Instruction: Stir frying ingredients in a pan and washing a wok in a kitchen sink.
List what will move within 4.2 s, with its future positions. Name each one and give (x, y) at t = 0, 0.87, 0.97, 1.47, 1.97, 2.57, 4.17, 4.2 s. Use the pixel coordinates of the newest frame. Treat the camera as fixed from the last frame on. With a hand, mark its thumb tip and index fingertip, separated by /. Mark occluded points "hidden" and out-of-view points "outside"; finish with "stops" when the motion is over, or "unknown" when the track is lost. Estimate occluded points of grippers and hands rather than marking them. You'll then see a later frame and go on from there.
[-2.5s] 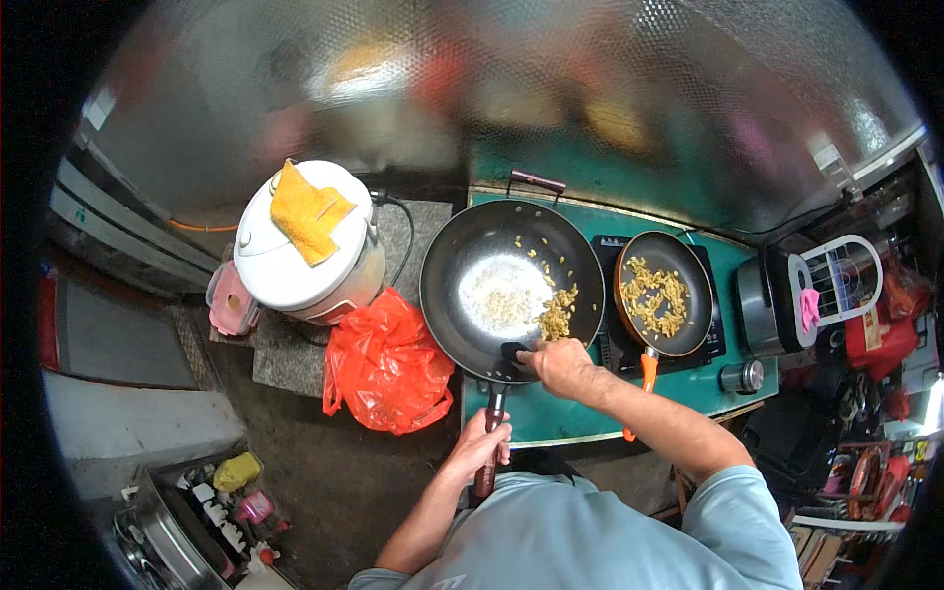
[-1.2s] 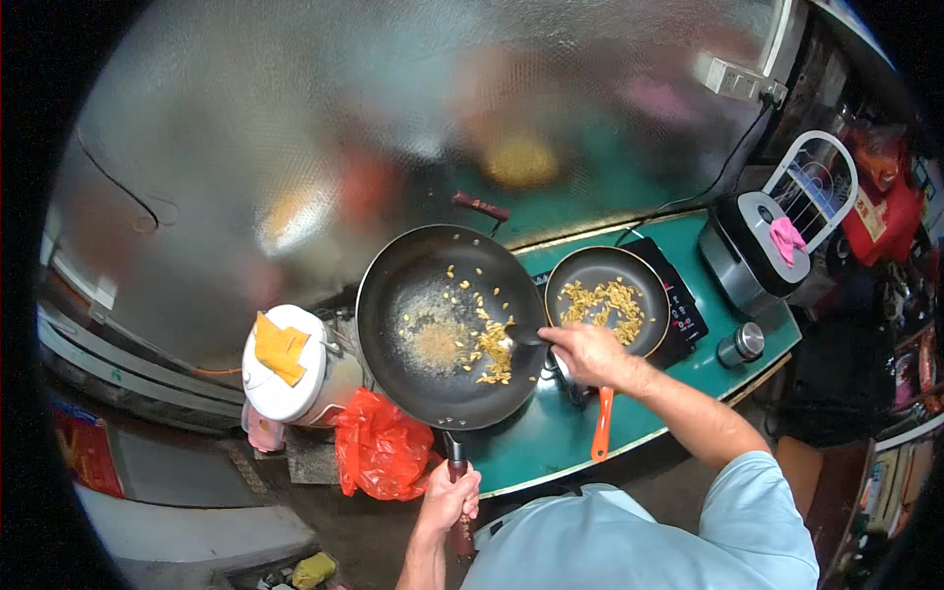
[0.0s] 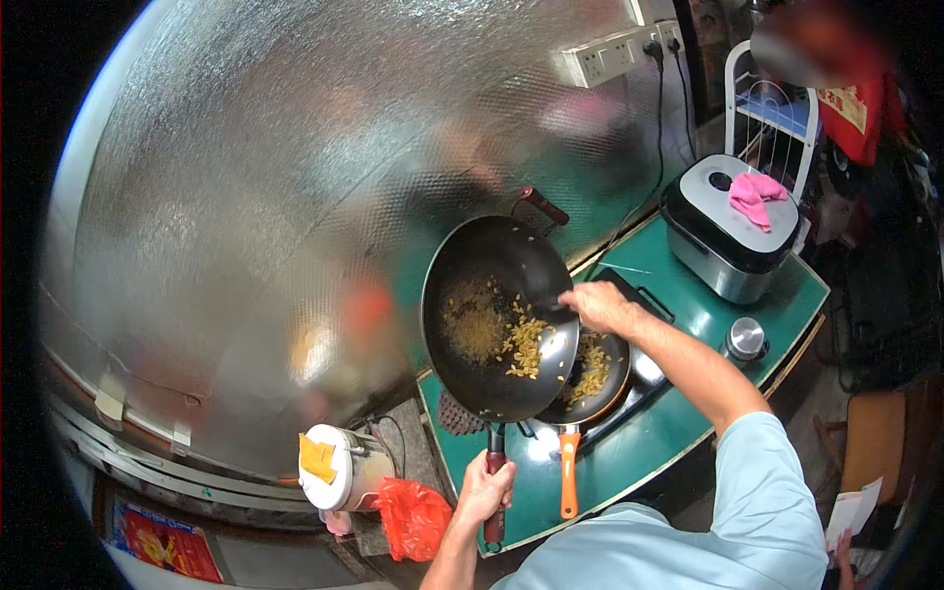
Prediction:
small black spatula: (552, 305) (539, 328) (533, 333) (520, 364) (519, 353) (522, 346) (539, 364) (548, 365)
right hand: (579, 311)/(566, 304) (563, 332)/(554, 323) (556, 343)/(546, 332) (547, 381)/(530, 365) (545, 376)/(534, 356) (544, 372)/(537, 350) (561, 385)/(559, 376) (566, 385)/(563, 376)

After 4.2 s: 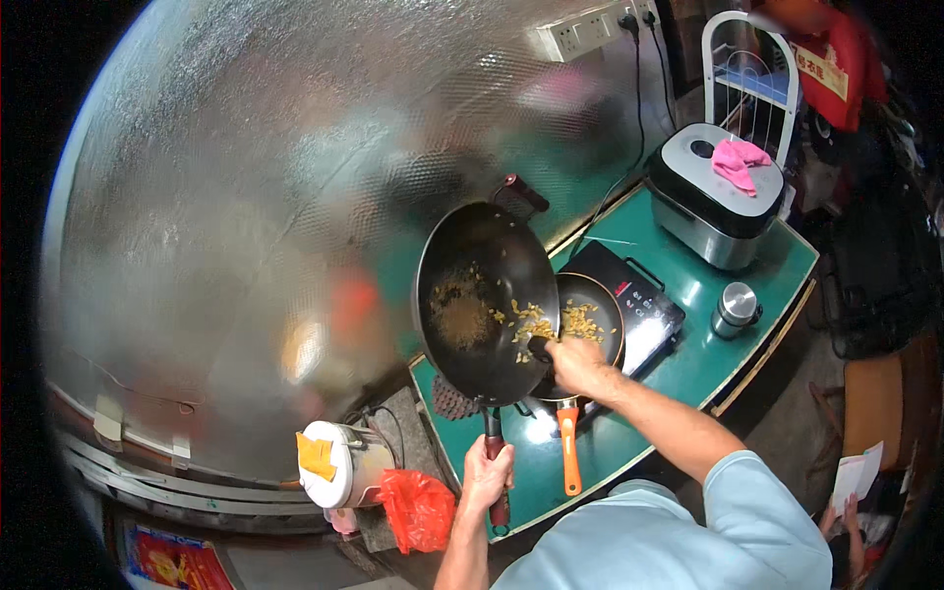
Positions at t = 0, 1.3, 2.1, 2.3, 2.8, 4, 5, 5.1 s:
large black wok with dark red handle: (487, 305) (484, 308) (484, 306) (484, 305) (475, 311) (467, 317) stops
small black spatula: (538, 347) (517, 326) (552, 330) (517, 346) (530, 352) (487, 323) (526, 319) (532, 310)
right hand: (557, 366)/(554, 358) (546, 350)/(537, 333) (577, 355)/(568, 339) (547, 357)/(544, 349) (567, 372)/(551, 353) (518, 340)/(509, 326) (547, 319)/(539, 311) (553, 317)/(544, 308)

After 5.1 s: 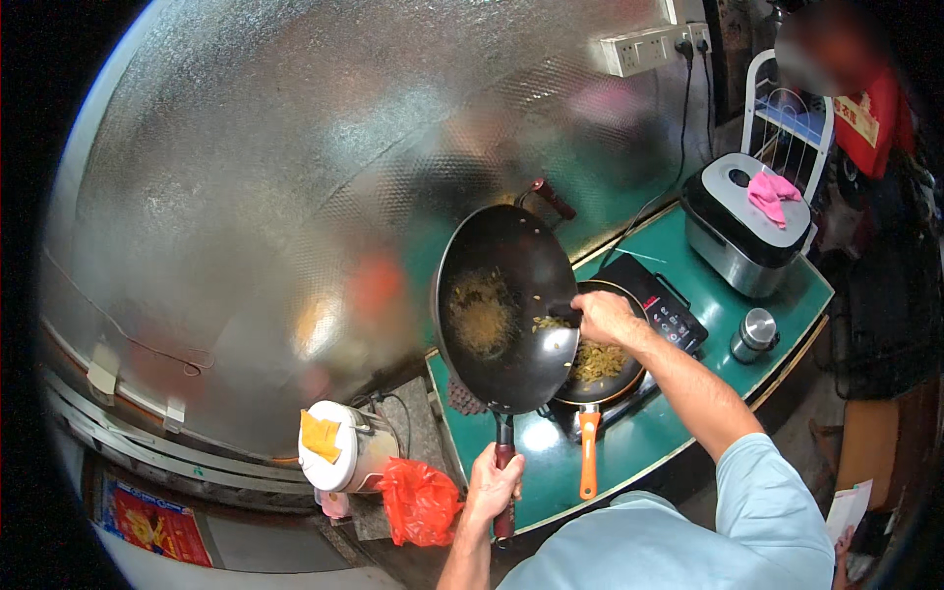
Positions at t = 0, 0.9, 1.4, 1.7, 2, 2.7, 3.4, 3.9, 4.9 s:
small black spatula: (565, 311) (571, 321) (574, 316) (588, 327) (546, 333) (585, 332) (558, 344) (586, 333) (581, 328)
right hand: (586, 320)/(577, 311) (595, 335)/(588, 325) (599, 329)/(588, 320) (604, 331)/(599, 325) (573, 338)/(566, 330) (604, 339)/(601, 330) (585, 347)/(575, 339) (605, 341)/(600, 336) (604, 337)/(601, 329)

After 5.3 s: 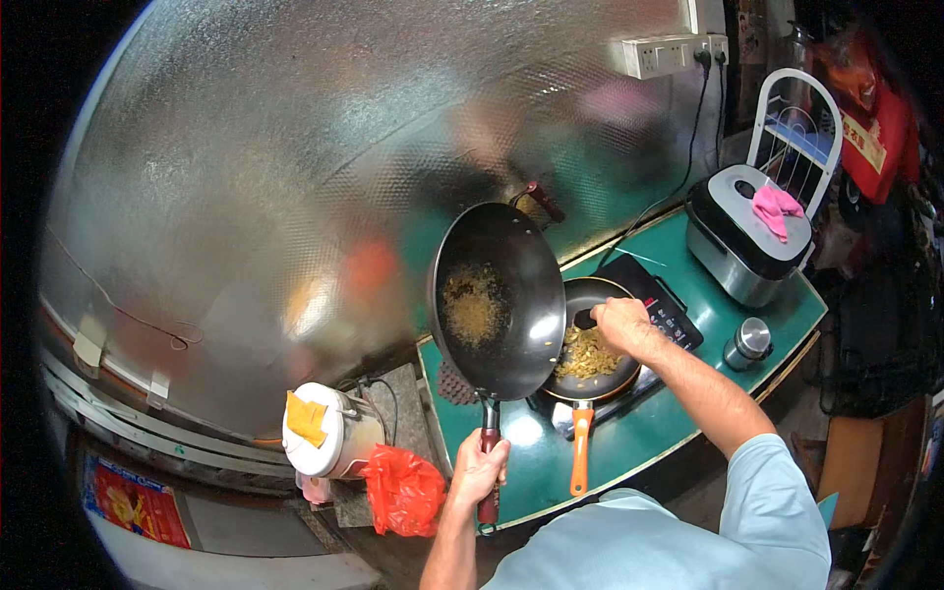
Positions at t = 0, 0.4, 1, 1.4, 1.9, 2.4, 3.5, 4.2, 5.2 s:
large black wok with dark red handle: (497, 302) (498, 299) (494, 303) (493, 306) (457, 332) (421, 389) (441, 399) stops
small black spatula: (584, 319) (560, 333) (580, 341) (585, 330) (592, 327) (609, 325) (627, 336) (591, 358) (612, 362)
left hand: (509, 441)/(502, 448) (510, 441)/(504, 447) (508, 439)/(502, 446) (506, 441)/(500, 448) (490, 458)/(487, 464) (465, 477)/(464, 482) (466, 490)/(472, 485) (466, 494)/(460, 487) (449, 504)/(436, 490)
right hand: (609, 332)/(599, 323) (585, 340)/(579, 334) (601, 351)/(594, 345) (604, 338)/(600, 332) (620, 341)/(607, 325) (630, 336)/(627, 327) (647, 347)/(646, 336) (617, 366)/(607, 356) (640, 358)/(627, 353)

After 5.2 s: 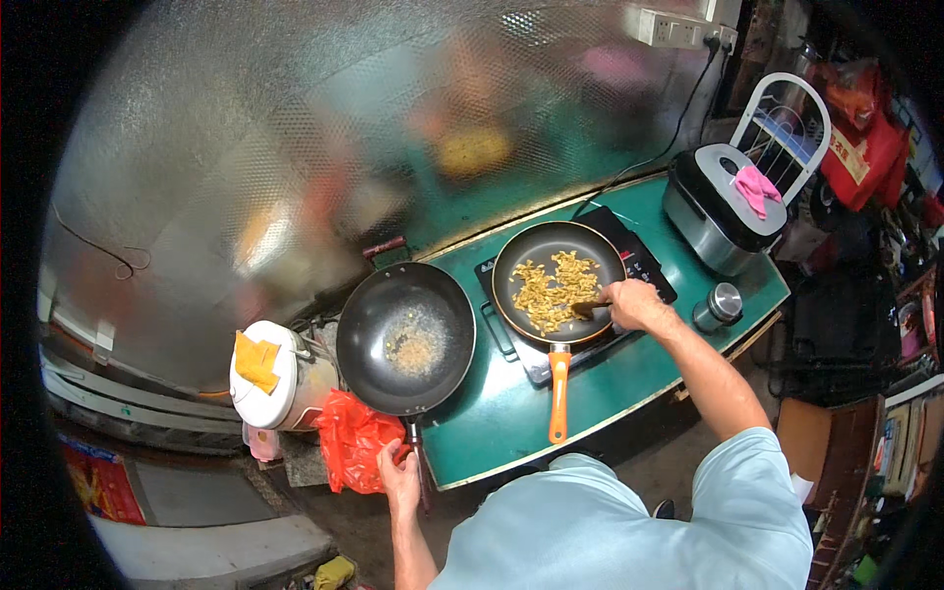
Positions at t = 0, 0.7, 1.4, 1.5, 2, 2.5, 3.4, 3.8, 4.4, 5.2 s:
small black spatula: (588, 308) (543, 302) (561, 300) (565, 306) (601, 291) (610, 279) (582, 279) (583, 277) (601, 268) (603, 280)
left hand: (411, 456)/(396, 441) (416, 457)/(403, 443) (553, 411)/(530, 384) (559, 406)/(538, 380) (500, 394)/(496, 371) (516, 401)/(507, 372) (506, 445)/(495, 419) stops
right hand: (618, 307)/(604, 301) (572, 311)/(558, 299) (585, 322)/(578, 307) (586, 329)/(581, 313) (615, 321)/(614, 303) (627, 299)/(623, 288) (605, 283)/(599, 273) (608, 288)/(600, 277) (617, 285)/(611, 270) (619, 294)/(608, 282)

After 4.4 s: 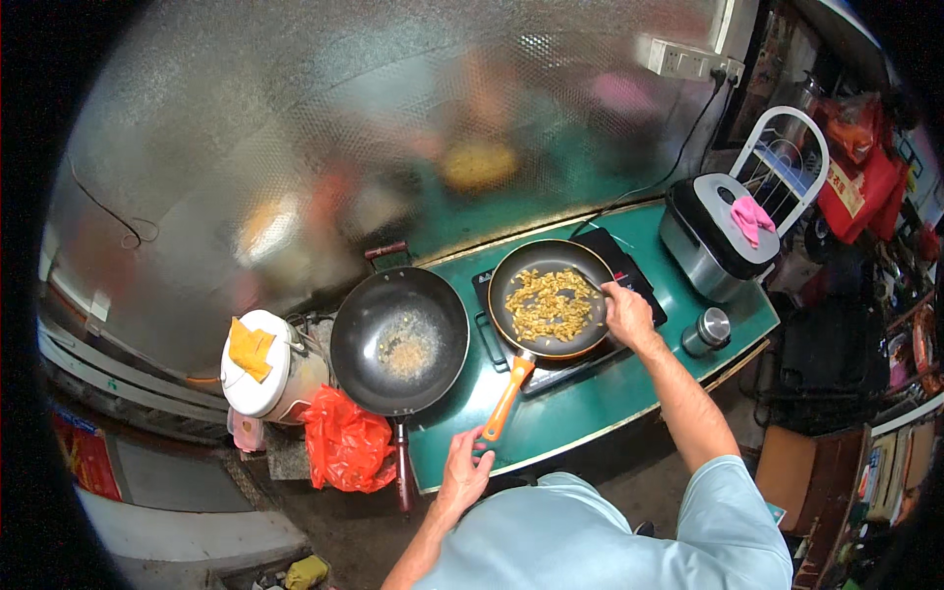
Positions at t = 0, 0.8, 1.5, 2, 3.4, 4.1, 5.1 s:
small black spatula: (594, 286) (595, 299) (551, 333) (543, 292) (584, 318) (582, 315) (560, 325)
left hand: (491, 455)/(483, 429) (488, 458)/(479, 432) (485, 461)/(476, 436) (487, 463)/(479, 440) (484, 467)/(478, 445) (483, 468)/(479, 445) (417, 459)/(397, 440)
right hand: (609, 304)/(604, 289) (610, 313)/(600, 300) (587, 337)/(572, 329) (567, 306)/(559, 295) (605, 333)/(602, 318) (602, 337)/(597, 321) (546, 363)/(537, 356)

